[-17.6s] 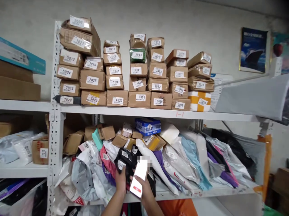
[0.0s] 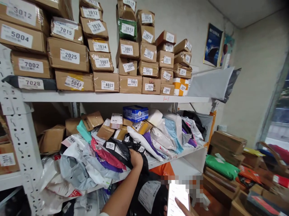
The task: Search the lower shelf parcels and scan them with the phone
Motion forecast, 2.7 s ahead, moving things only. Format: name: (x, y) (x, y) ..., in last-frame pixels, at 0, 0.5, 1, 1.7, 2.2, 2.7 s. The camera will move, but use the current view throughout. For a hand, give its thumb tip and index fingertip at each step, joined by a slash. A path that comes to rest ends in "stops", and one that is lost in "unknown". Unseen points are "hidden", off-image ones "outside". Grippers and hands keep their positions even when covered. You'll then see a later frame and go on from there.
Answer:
smartphone: hidden (163, 196) (136, 168) (130, 162) (125, 165) (128, 163)
large black mailer bag: hidden (139, 203) (122, 189) (121, 185) (125, 191) (123, 189)
small box with white label and yellow tape: (116, 121) (116, 121) (116, 121) (116, 121) (118, 150) (121, 138)

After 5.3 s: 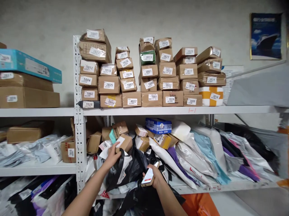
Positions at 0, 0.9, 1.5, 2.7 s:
large black mailer bag: (140, 202) (140, 201) (141, 197) (147, 203)
flat brown box with white label: (123, 143) (116, 140) (108, 122) (95, 127)
left hand: (119, 151)/(120, 143) (114, 149)/(110, 137) (109, 125)/(102, 120) (121, 166)/(121, 161)

